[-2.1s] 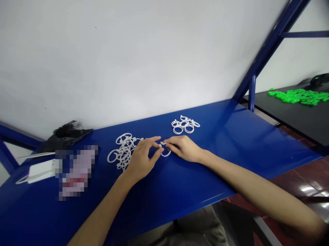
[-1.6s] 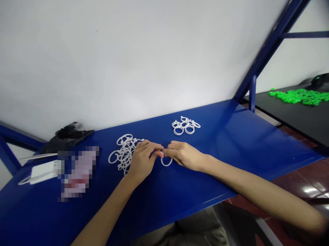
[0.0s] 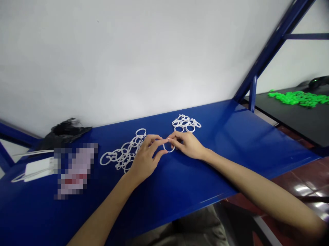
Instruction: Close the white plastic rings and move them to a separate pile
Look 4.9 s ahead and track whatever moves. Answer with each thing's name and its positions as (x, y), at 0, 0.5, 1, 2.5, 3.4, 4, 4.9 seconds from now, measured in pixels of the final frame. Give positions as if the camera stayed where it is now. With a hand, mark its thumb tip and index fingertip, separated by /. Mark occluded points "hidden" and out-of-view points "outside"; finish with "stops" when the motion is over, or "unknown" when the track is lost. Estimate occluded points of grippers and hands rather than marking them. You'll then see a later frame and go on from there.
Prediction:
white plastic ring: (169, 146) (165, 146) (167, 154) (197, 121) hidden hidden hidden
white plastic ring: (141, 133) (141, 133) (141, 133) (155, 142) (170, 148) (169, 152) (193, 118)
left hand: (164, 149)/(167, 142) (163, 145)/(160, 146) (162, 145)/(160, 148) (156, 147)/(158, 146) (163, 150)/(168, 153) (161, 146)/(158, 138) (155, 147)/(158, 145)
right hand: (169, 140)/(168, 142) (165, 154)/(159, 143) (166, 149)/(165, 150) (196, 116)/(195, 116) (169, 144)/(164, 139) (167, 147)/(166, 149) (193, 113)/(190, 114)

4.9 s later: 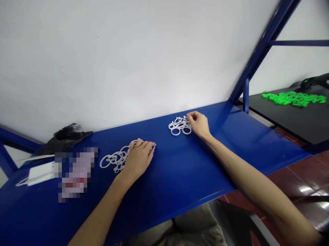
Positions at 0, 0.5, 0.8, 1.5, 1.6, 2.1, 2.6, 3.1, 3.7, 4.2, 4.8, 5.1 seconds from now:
white plastic ring: (150, 146) (154, 144) (156, 143) (167, 142) (167, 142) (165, 143) (165, 152) (166, 160) (181, 125) hidden hidden hidden
white plastic ring: hidden hidden hidden hidden hidden hidden hidden hidden hidden (144, 142) (163, 146) (161, 145)
left hand: (153, 149)/(156, 147) (156, 149)/(163, 149) (158, 148)/(161, 148) (136, 135)/(126, 126) (125, 134)/(109, 128) (150, 144)/(151, 136) (160, 150)/(161, 149) (159, 151)/(160, 155) (143, 148)/(143, 144) (145, 147)/(146, 142) (160, 152)/(163, 141) (159, 149)/(160, 147)
right hand: (189, 115)/(187, 117) (184, 118)/(183, 116) (180, 121)/(179, 119) (169, 141)/(163, 139) (170, 140)/(164, 138) (168, 141)/(163, 138) (164, 146)/(163, 147) (163, 156)/(162, 159) (182, 126)/(180, 126) (178, 127)/(176, 128) (163, 151)/(164, 152) (163, 150)/(163, 150)

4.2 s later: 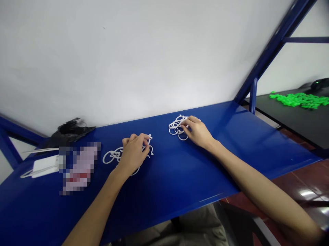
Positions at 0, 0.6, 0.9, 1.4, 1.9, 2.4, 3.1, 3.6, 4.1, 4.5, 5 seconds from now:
white plastic ring: (147, 139) (167, 144) (165, 143) (166, 146) (167, 144) (171, 152) (184, 124) hidden hidden hidden hidden
white plastic ring: hidden hidden hidden hidden hidden hidden (149, 151) (149, 151) (158, 152) (166, 139) (162, 151)
left hand: (148, 144)/(149, 140) (164, 151)/(167, 139) (162, 147)/(164, 145) (164, 148)/(162, 147) (163, 146)/(162, 145) (164, 147)/(161, 143) (140, 148)/(147, 143) (146, 147)/(152, 145) (155, 149)/(157, 148) (155, 148)/(159, 148) (161, 146)/(162, 145)
right hand: (183, 125)/(180, 126) (166, 150)/(167, 151) (166, 148)/(167, 149) (166, 147)/(169, 149) (167, 145)/(168, 145) (168, 146)/(168, 149) (182, 126)/(179, 126) (182, 125)/(180, 125) (164, 162)/(161, 154) (172, 141)/(170, 140) (168, 148)/(163, 144)

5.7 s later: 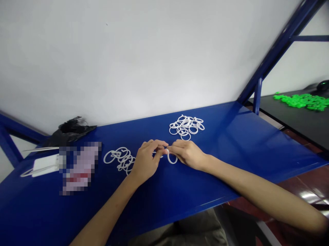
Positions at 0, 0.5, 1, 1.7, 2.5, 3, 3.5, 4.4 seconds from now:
white plastic ring: (172, 156) (172, 156) (170, 154) (186, 126) hidden hidden hidden hidden
white plastic ring: hidden hidden hidden (154, 159) (167, 153) (169, 157) (169, 163) (191, 121)
white plastic ring: hidden hidden hidden hidden (169, 160) (169, 160) (169, 160) (173, 148)
left hand: (165, 147)/(167, 147) (163, 148)/(166, 153) (162, 146)/(164, 150) (149, 153)/(161, 151) (165, 149)/(161, 149) (165, 149)/(164, 154) (164, 148)/(163, 154) (167, 154)/(172, 157)
right hand: (171, 151)/(167, 153) (173, 150)/(168, 151) (169, 149)/(164, 149) (185, 126)/(182, 124) (168, 151)/(164, 149) (170, 151)/(165, 153) (169, 154)/(164, 155) (190, 119)/(188, 120)

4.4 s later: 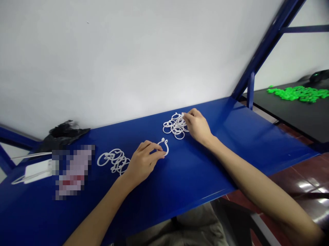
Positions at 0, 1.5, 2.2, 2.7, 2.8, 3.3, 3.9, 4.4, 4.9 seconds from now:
white plastic ring: (162, 148) (163, 154) (164, 144) (190, 113) (190, 116) (188, 116) hidden hidden hidden
white plastic ring: hidden hidden hidden hidden hidden hidden (126, 170) (169, 162) (161, 146)
left hand: (161, 154)/(165, 156) (162, 148)/(158, 151) (159, 148)/(153, 142) (162, 157)/(159, 146) (166, 160)/(165, 150) (143, 142)/(149, 139) (132, 176)/(127, 170) (171, 171)/(174, 168) (158, 143)/(157, 135)
right hand: (184, 117)/(182, 118) (163, 150)/(162, 150) (166, 141)/(162, 139) (194, 113)/(194, 111) (194, 113)/(194, 111) (192, 113)/(191, 112) (227, 154)/(222, 151) (167, 156)/(166, 156) (164, 144)/(164, 142)

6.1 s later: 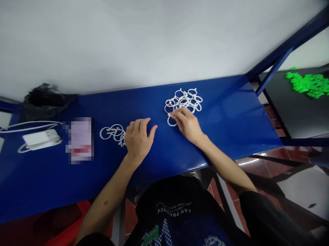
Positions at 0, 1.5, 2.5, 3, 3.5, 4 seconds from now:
white plastic ring: hidden (168, 132) (165, 135) (169, 120) (188, 108) hidden
white plastic ring: hidden (138, 132) (138, 132) (149, 130) (159, 129) (162, 132)
left hand: (156, 127)/(151, 120) (161, 133)/(161, 127) (160, 131)/(160, 131) (159, 130)/(152, 121) (161, 134)/(166, 128) (158, 130)/(160, 124)
right hand: (174, 116)/(170, 116) (168, 126)/(160, 123) (165, 131)/(162, 133) (173, 119)/(166, 116) (186, 106)/(182, 102) (164, 128)/(165, 129)

